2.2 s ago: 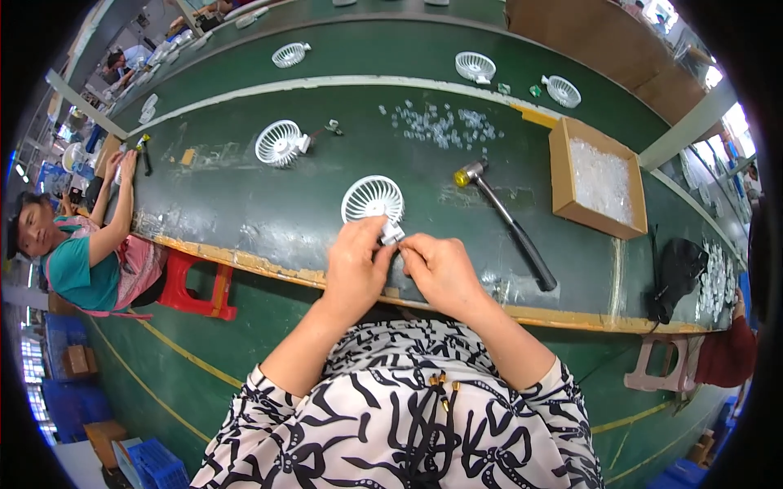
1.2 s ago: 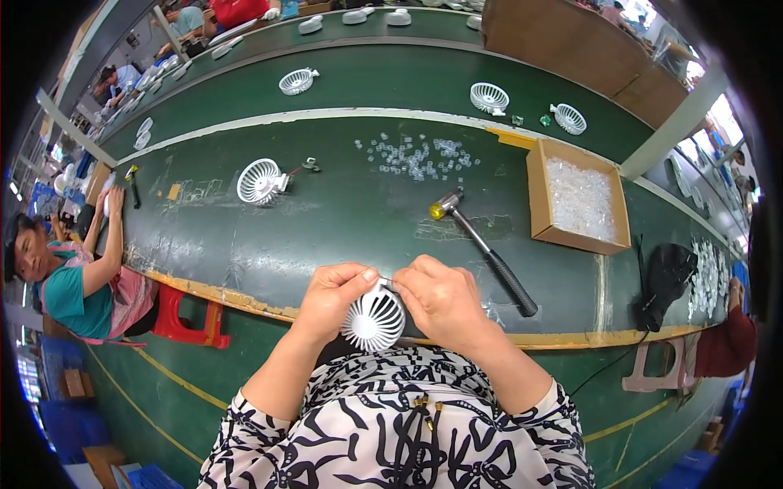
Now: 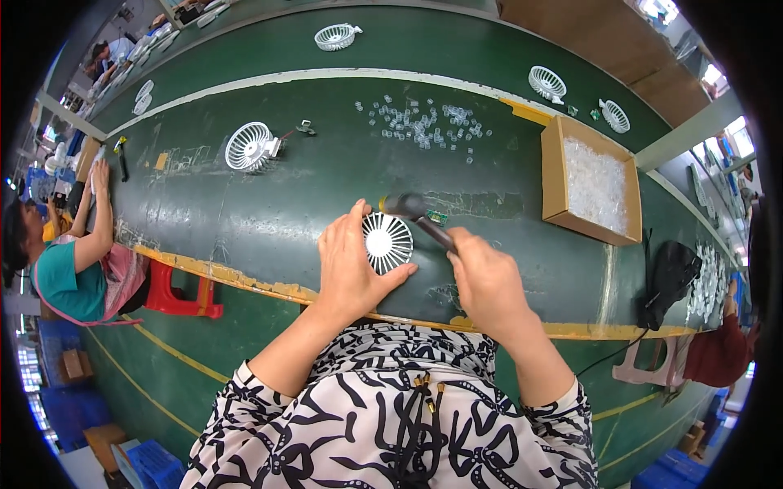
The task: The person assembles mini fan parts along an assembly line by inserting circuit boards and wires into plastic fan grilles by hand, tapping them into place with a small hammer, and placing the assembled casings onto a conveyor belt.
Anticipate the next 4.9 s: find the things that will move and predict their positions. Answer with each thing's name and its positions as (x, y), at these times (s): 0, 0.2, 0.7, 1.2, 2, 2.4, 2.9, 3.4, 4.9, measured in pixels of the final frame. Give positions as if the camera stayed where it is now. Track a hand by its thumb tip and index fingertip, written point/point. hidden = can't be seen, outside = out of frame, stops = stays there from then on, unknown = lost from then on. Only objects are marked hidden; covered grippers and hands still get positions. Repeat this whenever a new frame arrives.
small hammer with yellow tip and black handle: (443, 237) (441, 225) (463, 236) (486, 233) stops
white fan grille with wired circuit board: (384, 242) (382, 242) (378, 245) (378, 254) (391, 235) (399, 234) (415, 230) (421, 248) (322, 39)
left hand: (406, 270)/(363, 203) (406, 267)/(359, 200) (405, 270)/(361, 204) (402, 281)/(356, 211) (357, 156)/(354, 149) (368, 130)/(365, 125) (370, 182)/(371, 174) (378, 211)/(382, 202) (319, 68)/(311, 67)
right hand: (458, 260)/(456, 240) (456, 251)/(458, 223) (471, 252)/(469, 229) (420, 224)/(418, 221) (404, 208)/(402, 216) (400, 213)/(398, 218) (410, 201)/(402, 207) (406, 208)/(398, 216) (401, 221)/(396, 212)

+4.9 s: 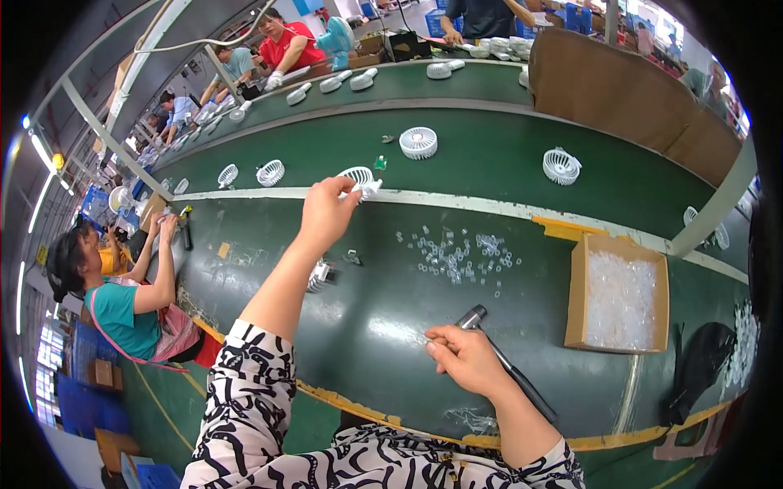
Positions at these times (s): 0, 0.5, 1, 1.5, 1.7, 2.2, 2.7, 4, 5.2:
small hammer with yellow tip and black handle: (504, 362) (504, 362) (504, 362) (504, 362) (504, 362) (504, 362) (504, 362) (504, 362) (452, 360)
white fan grille with wired circuit board: (356, 182) (390, 165) stops
white fan grille with wired circuit board: (318, 276) (309, 259) (336, 306) (360, 356) (365, 355) (359, 355) (367, 352) (379, 413) (400, 359)
left hand: (361, 196)/(354, 192) (308, 266)/(310, 249) (361, 336)/(354, 315) (385, 380)/(382, 362) (386, 383)/(384, 363) (384, 376)/(376, 349) (390, 376)/(385, 349) (386, 363)/(396, 372) (425, 375)/(382, 322)
right hand: (430, 348)/(427, 337) (432, 344)/(426, 335) (441, 335)/(433, 330) (413, 361)/(414, 348) (405, 377)/(410, 363) (395, 380)/(393, 379) (403, 380)/(402, 376) (419, 384)/(418, 383) (456, 370)/(456, 352)

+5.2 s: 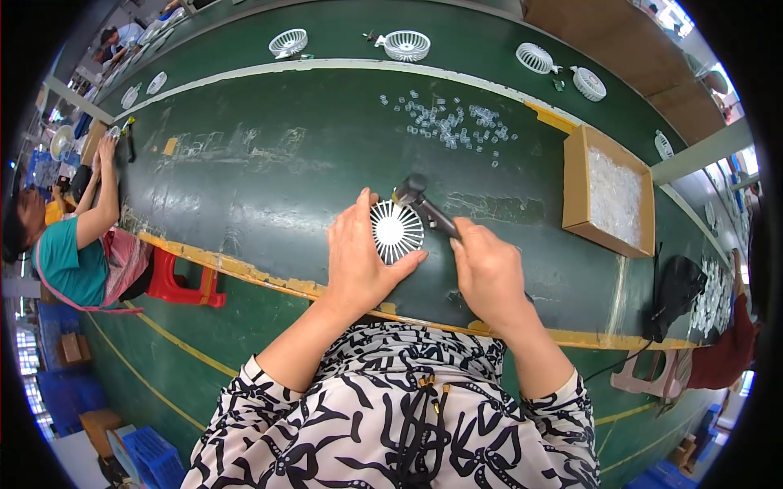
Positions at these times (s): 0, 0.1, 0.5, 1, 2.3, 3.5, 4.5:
small hammer with yellow tip and black handle: (453, 231) (470, 216) (453, 230) (500, 225) stops
white fan grille with wired circuit board: (394, 230) (389, 232) (387, 238) (390, 253) (431, 240) (429, 287) (446, 295)
left hand: (415, 256)/(366, 190) (413, 256)/(363, 191) (414, 258)/(369, 195) (413, 273)/(373, 204) (397, 152)/(394, 151) (393, 207)/(394, 200) (396, 235)/(404, 227)
right hand: (458, 244)/(460, 220) (472, 232)/(478, 204) (465, 241)/(463, 218) (428, 222)/(425, 219) (435, 219)/(429, 218) (430, 224)/(421, 230) (428, 234)/(417, 240)

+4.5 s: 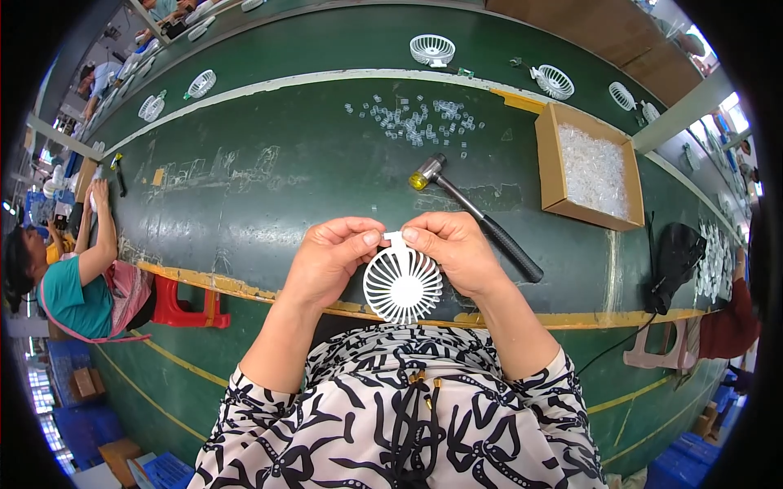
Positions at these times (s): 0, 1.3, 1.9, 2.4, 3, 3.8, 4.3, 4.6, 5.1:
white fan grille with wired circuit board: (403, 284) (498, 19) stops
white fan grille with wired circuit board: (554, 82) (554, 82) (608, 108) (504, 67) (363, 248) (355, 234) (354, 226) (356, 230) (377, 304)
left hand: (373, 235)/(381, 227) (400, 220)/(398, 221) (403, 225)/(403, 221) (391, 217)/(397, 190) (321, 206)/(319, 181) (370, 267)/(367, 250) (374, 271)/(367, 232) (371, 269)/(370, 241) (375, 264)/(380, 261)
right hand: (404, 230)/(395, 238) (463, 25)/(469, 25) (602, 121)/(603, 125) (545, 105)/(536, 99) (418, 248)/(397, 223) (385, 282)/(387, 287) (388, 276)/(384, 277) (389, 277)/(383, 273) (401, 271)/(399, 266)

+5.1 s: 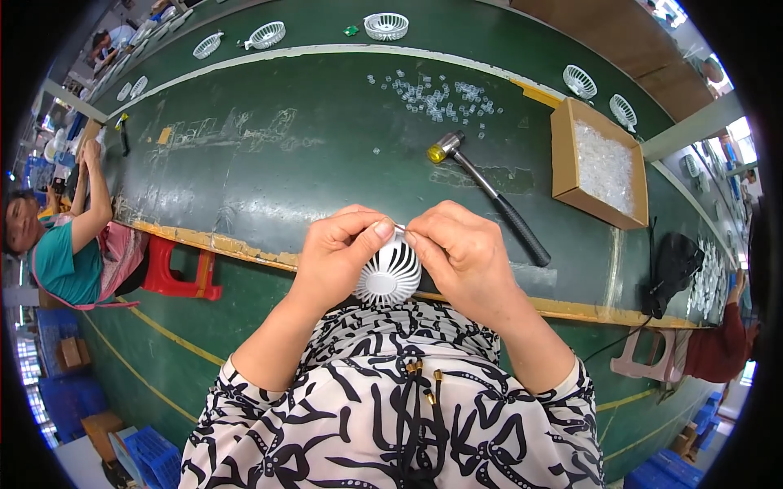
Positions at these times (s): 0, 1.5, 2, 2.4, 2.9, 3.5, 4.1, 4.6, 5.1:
small hammer with yellow tip and black handle: (493, 194) (521, 183) (479, 203) (504, 209) stops
white fan grille with wired circuit board: (388, 270) (384, 211) (389, 216) (418, 231) (421, 233) (414, 275) (416, 261) (365, 161) (391, 15)
left hand: (389, 229)/(394, 228) (409, 239)/(364, 174) (411, 247)/(367, 177) (384, 179)/(375, 162) (379, 169)/(378, 165) (382, 224)/(391, 215) (394, 225)/(399, 216) (354, 144)/(351, 149) (403, 37)/(404, 22)
right hand: (416, 237)/(414, 232) (499, 210)/(508, 173) (473, 215)/(480, 197) (442, 209)/(435, 214) (443, 210)/(437, 215) (423, 223)/(410, 231) (415, 219)/(408, 228) (399, 165)/(398, 164) (386, 192)/(387, 187)

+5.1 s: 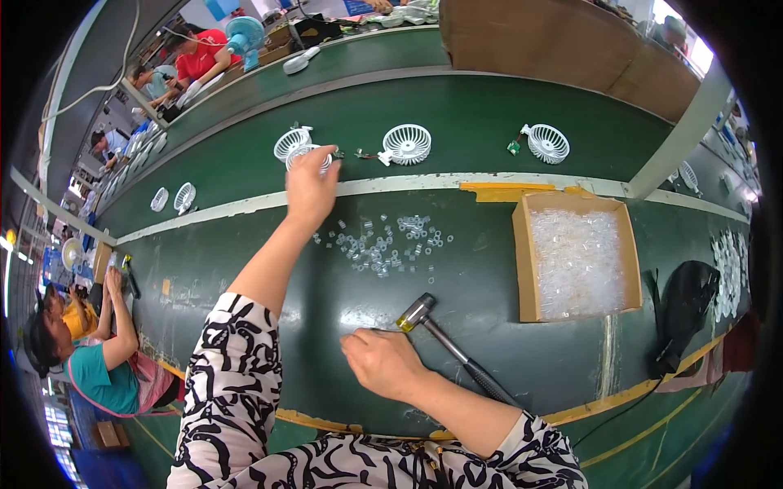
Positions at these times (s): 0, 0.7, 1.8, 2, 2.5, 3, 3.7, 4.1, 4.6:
white fan grille with wired circuit board: (308, 159) (344, 175) stops
white fan grille with wired circuit board: (406, 144) (409, 127) (314, 350) (314, 346) (310, 349) (305, 350) (334, 429) (351, 426) (356, 373)
left hand: (338, 166)/(334, 148) (406, 172)/(395, 152) (329, 372)/(326, 367) (331, 369)/(327, 362) (334, 375)/(322, 349) (331, 376)/(322, 358) (331, 385)/(341, 387) (351, 377)/(363, 385) (374, 358)/(345, 326)
right hand: (349, 352)/(349, 347) (349, 349)/(348, 342) (360, 354)/(359, 353) (347, 377)/(351, 369) (340, 381)/(338, 379) (345, 384)/(343, 382) (355, 398)/(355, 396) (373, 391)/(372, 388) (458, 349)/(468, 343)

